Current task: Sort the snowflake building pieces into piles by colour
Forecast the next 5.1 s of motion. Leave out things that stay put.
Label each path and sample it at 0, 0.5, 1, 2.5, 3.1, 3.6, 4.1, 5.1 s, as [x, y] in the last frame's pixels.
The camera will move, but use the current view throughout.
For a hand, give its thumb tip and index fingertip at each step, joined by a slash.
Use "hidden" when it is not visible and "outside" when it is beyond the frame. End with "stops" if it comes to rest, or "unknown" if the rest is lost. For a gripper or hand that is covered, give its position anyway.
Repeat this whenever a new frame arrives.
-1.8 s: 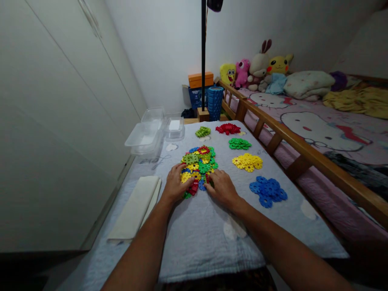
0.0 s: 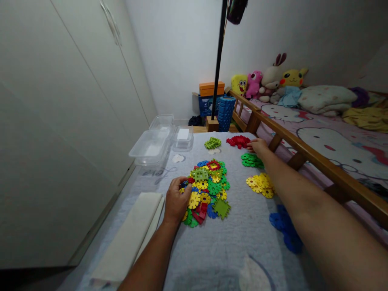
red open-frame building piece: [214, 166] [214, 166] [214, 166] [243, 143] [246, 144] [246, 144] hidden hidden
lime green building piece: hidden hidden hidden [214, 163] [214, 163] [214, 163] [220, 148] [218, 146]

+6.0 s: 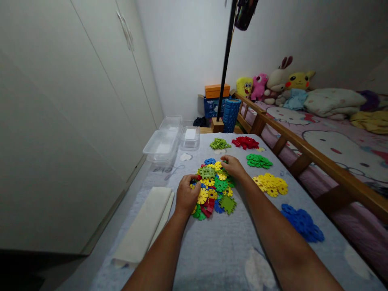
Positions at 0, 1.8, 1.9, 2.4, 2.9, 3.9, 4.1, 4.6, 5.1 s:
lime green open-frame piece: [222, 162] [222, 155] [220, 151] [215, 146] [211, 146] stops
lime green perforated square piece: [207, 172] [207, 172] [207, 172] [207, 172] [207, 172] [221, 153] [223, 148] [219, 146] [218, 145]
right hand: [221, 164]/[218, 160] [226, 158]/[226, 156] [224, 155]/[224, 153] [214, 149]/[218, 146] [213, 156]/[213, 155] [221, 152]/[224, 150] [223, 146]/[226, 144] [217, 146]/[219, 144] [220, 148]/[221, 144]

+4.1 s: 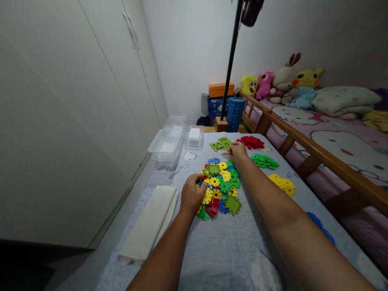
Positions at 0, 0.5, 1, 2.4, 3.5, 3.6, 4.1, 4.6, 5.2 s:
lime green solid square piece: [214, 169] [214, 169] [214, 169] [226, 145] [226, 144] hidden hidden hidden hidden
lime green toothed square piece: hidden [209, 172] [209, 172] [209, 172] [209, 172] [208, 171] [212, 163] [222, 145] [223, 145]
left hand: [203, 184]/[205, 178] [204, 184]/[205, 178] [204, 184]/[205, 178] [202, 181]/[203, 178] [202, 181]/[203, 178] [202, 180]/[203, 178] [198, 176]/[202, 176] [199, 176]/[202, 177] [197, 174]/[198, 171]
right hand: [227, 146]/[231, 143] [221, 146]/[224, 143] [225, 148]/[226, 144] [225, 142]/[230, 140] [213, 165]/[212, 165] [212, 171]/[210, 169] [215, 161]/[218, 160] [225, 143]/[229, 141] [211, 169]/[209, 166]

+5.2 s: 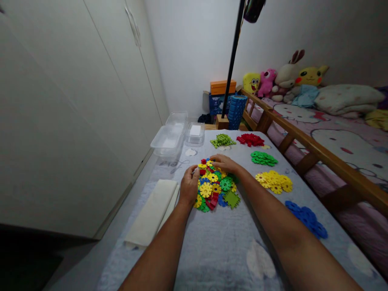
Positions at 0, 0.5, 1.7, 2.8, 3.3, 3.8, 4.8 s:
small red building piece: [204, 162] [200, 162] [254, 142] [260, 143] hidden hidden hidden
blue snowflake disc: hidden hidden hidden [228, 174] [229, 174] [279, 192] [285, 213]
right hand: [211, 164]/[209, 162] [205, 165]/[197, 162] [254, 138]/[258, 135] [228, 176]/[225, 173] [229, 173]/[225, 173] [283, 190]/[279, 188] [271, 205]/[267, 204]

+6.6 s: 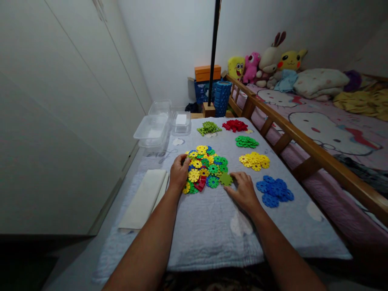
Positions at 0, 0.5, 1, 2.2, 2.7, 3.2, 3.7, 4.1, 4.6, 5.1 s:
lime green solid square piece: [226, 179] [218, 144] [214, 131] [212, 130] hidden hidden hidden hidden hidden hidden
lime green open-frame piece: hidden hidden hidden [190, 159] [194, 147] [209, 135] [208, 132] [208, 132] hidden hidden
yellow snowflake disc: hidden hidden hidden hidden hidden [210, 160] [210, 160] [211, 162] [212, 165] [232, 159]
left hand: [188, 158]/[189, 157] [178, 155]/[183, 155] stops
right hand: [227, 185]/[228, 175] [219, 152]/[221, 142] [212, 135]/[216, 131] [192, 159]/[191, 159] [198, 146]/[200, 144] [210, 133]/[214, 131] [213, 137]/[215, 134] [207, 158]/[203, 158] [210, 162]/[208, 161] [235, 157]/[232, 157]

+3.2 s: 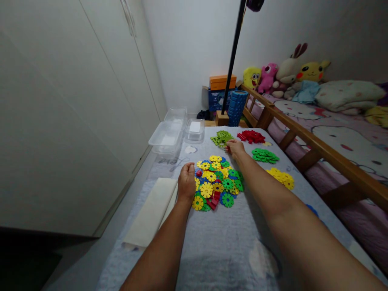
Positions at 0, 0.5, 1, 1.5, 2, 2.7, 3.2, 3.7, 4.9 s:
yellow snowflake disc: [224, 173] [224, 173] [225, 176] [227, 179] [252, 176] [288, 177] [286, 177] [288, 179] hidden
dark yellow snowflake disc: [218, 188] [218, 188] [218, 188] [218, 188] [218, 188] [218, 188] [218, 188] [218, 188] [272, 177]
right hand: [225, 143]/[229, 141] [228, 147]/[230, 145] [221, 171]/[217, 170] [225, 175]/[222, 174] [254, 173]/[250, 172] [292, 176]/[288, 173] [291, 177]/[286, 174] [227, 187]/[223, 183] [275, 174]/[270, 172]

